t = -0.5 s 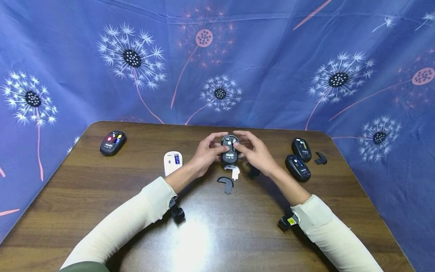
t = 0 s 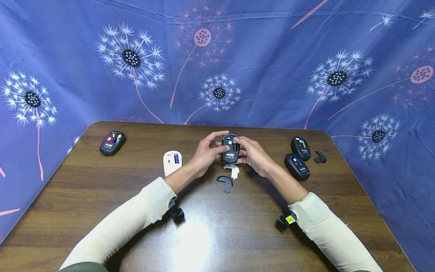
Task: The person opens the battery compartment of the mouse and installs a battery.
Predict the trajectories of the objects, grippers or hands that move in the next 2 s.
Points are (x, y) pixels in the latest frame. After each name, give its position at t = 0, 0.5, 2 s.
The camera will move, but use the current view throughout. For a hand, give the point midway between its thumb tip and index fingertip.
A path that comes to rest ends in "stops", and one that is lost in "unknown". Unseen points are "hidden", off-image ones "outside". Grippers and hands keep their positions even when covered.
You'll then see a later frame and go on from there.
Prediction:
black wireless mouse: (230, 149) (231, 150) (206, 154)
left hand: (233, 140) (234, 142) (206, 145)
right hand: (236, 140) (238, 143) (217, 143)

